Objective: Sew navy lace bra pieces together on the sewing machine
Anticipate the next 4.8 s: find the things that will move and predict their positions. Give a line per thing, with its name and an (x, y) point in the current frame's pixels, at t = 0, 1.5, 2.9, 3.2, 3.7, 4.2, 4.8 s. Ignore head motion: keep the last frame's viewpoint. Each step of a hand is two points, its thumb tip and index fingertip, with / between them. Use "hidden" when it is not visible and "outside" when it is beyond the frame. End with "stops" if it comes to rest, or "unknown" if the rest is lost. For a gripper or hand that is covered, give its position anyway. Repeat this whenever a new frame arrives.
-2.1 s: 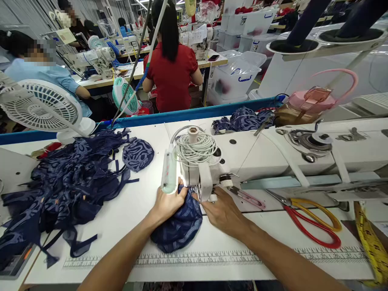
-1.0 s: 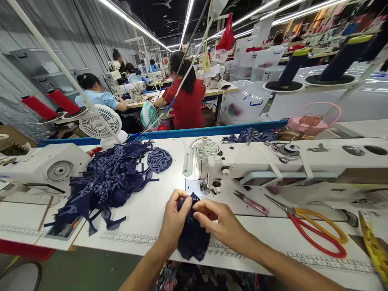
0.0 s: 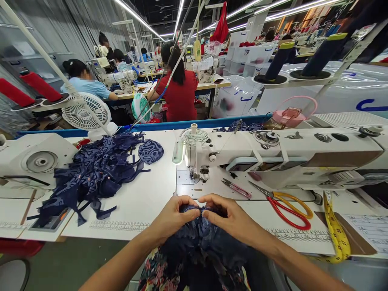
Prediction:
navy lace bra cup pair: (200, 236) (151, 155) stops
navy lace bra band: hidden (79, 153) (190, 207) (192, 207) (193, 197) (197, 202) (197, 201)
pink thread snips: (237, 189) (237, 189) (237, 189) (237, 189) (237, 189) (234, 187) (230, 184)
left hand: (202, 210)/(200, 211) (63, 131)/(68, 131) (141, 208)/(156, 196) (181, 222)/(187, 202) (208, 232)/(202, 202) (204, 227)/(201, 201) (192, 194)/(192, 199)
right hand: (205, 209)/(200, 206) (190, 199)/(189, 195) (255, 207)/(233, 198) (261, 205)/(235, 196) (206, 203)/(194, 197) (222, 186)/(215, 182) (234, 186)/(229, 184)

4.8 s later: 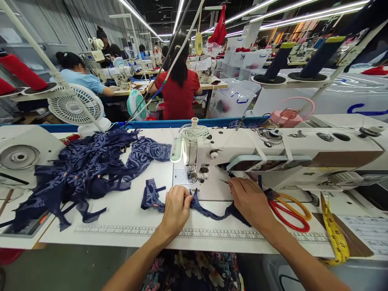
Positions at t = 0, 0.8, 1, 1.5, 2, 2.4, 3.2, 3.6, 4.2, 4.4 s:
navy lace bra band: (195, 202) (190, 211) (191, 211) (192, 213) (193, 215) (193, 215) (199, 214) (198, 213) (201, 221) (198, 222)
pink thread snips: (229, 184) (195, 200) (196, 200) (196, 200) (196, 201) (196, 200) (211, 201) (213, 203) (220, 209) (216, 211)
left hand: (189, 195)/(189, 200) (192, 197)/(195, 197) (194, 197)/(196, 199) (196, 198)/(197, 200) (196, 199)/(197, 202) (196, 199)/(197, 203) (199, 203)/(202, 208) (196, 203)/(198, 209) (205, 210)/(205, 216) (206, 215)/(203, 221)
right hand: (234, 186)/(228, 184) (194, 203)/(203, 214) (195, 203)/(203, 214) (196, 204)/(202, 217) (197, 204)/(203, 217) (197, 205)/(204, 218) (201, 201)/(201, 206) (201, 203)/(207, 208) (206, 211)/(212, 216) (215, 214)/(217, 223)

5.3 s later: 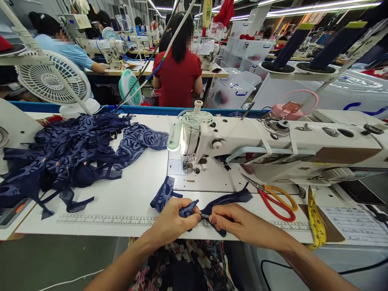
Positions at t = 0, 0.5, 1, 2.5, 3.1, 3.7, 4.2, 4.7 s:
navy lace bra band: (199, 213) (188, 208) (191, 204) (191, 191) stops
pink thread snips: (208, 217) (218, 172) stops
left hand: (200, 216)/(198, 221) (190, 192)/(193, 200) (189, 195)/(191, 202) (180, 199)/(191, 195) stops
right hand: (209, 216)/(224, 231) (218, 175)/(222, 175) (194, 198)/(196, 203) (201, 199)/(191, 195) stops

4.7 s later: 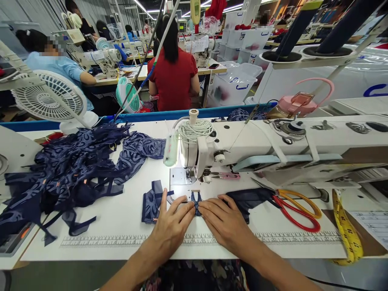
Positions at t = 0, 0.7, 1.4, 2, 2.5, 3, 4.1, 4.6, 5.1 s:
navy lace bra band: (197, 206) (196, 209) (200, 209) (191, 215) (201, 220) (200, 227) (203, 226) stops
left hand: (185, 214)/(197, 210) (188, 211)/(189, 215) (144, 216)/(155, 212) (153, 211)/(162, 206) (192, 217)/(193, 222) (197, 221)/(196, 230) (198, 226)/(199, 234) stops
right hand: (206, 214)/(197, 209) (206, 218)/(198, 214) (221, 212)/(209, 207) (213, 218)/(200, 213) (204, 217)/(201, 202) (203, 230)/(199, 210) (204, 227)/(204, 216) (204, 222)/(207, 224) (207, 221)/(210, 224)

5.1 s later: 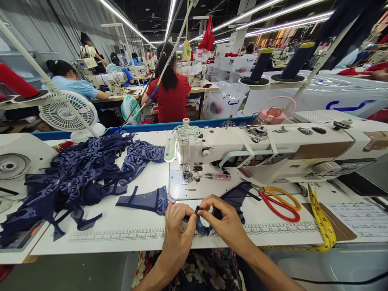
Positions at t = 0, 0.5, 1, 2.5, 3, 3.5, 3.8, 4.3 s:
navy lace bra band: (198, 215) (199, 217) (201, 219) (194, 220) (194, 223) (184, 210) (187, 203) (181, 207)
red and yellow scissors: (273, 199) (273, 199) (273, 199) (227, 232) (244, 229) (276, 196) (286, 206) (286, 206)
left hand: (192, 215)/(195, 222) (194, 217)/(197, 223) (201, 217)/(201, 221) (197, 219)/(193, 225) (195, 219)/(193, 226) (184, 205)/(185, 205) (176, 201)/(177, 193) (171, 204)/(172, 192)
right hand: (200, 208)/(203, 211) (199, 210)/(204, 212) (201, 212)/(209, 209) (217, 237)/(238, 237) (230, 229)/(252, 235) (255, 207)/(244, 199) (216, 214)/(208, 211) (197, 203)/(190, 201)

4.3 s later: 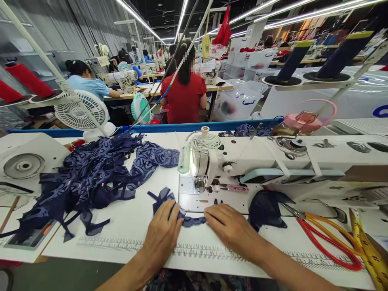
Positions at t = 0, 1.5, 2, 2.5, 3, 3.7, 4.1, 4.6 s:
navy lace bra cup pair: (153, 159) (148, 157) (116, 141) (149, 221) (154, 222) (157, 211) (156, 214) (157, 216)
navy lace bra band: (191, 220) (220, 205) (230, 213) (230, 213) (231, 214) (233, 208) (232, 214) (225, 222)
left hand: (181, 216)/(182, 203) (160, 158)/(162, 156) (73, 113)/(75, 114) (111, 207)/(114, 206) (161, 213)/(168, 202) (188, 194)/(186, 195) (190, 198)/(188, 198) (190, 197)/(186, 198)
right hand: (210, 219)/(202, 216) (193, 220)/(191, 226) (139, 176)/(140, 166) (199, 241)/(190, 230) (196, 232)/(196, 239) (202, 216)/(196, 211) (203, 220)/(198, 221) (211, 211)/(197, 204)

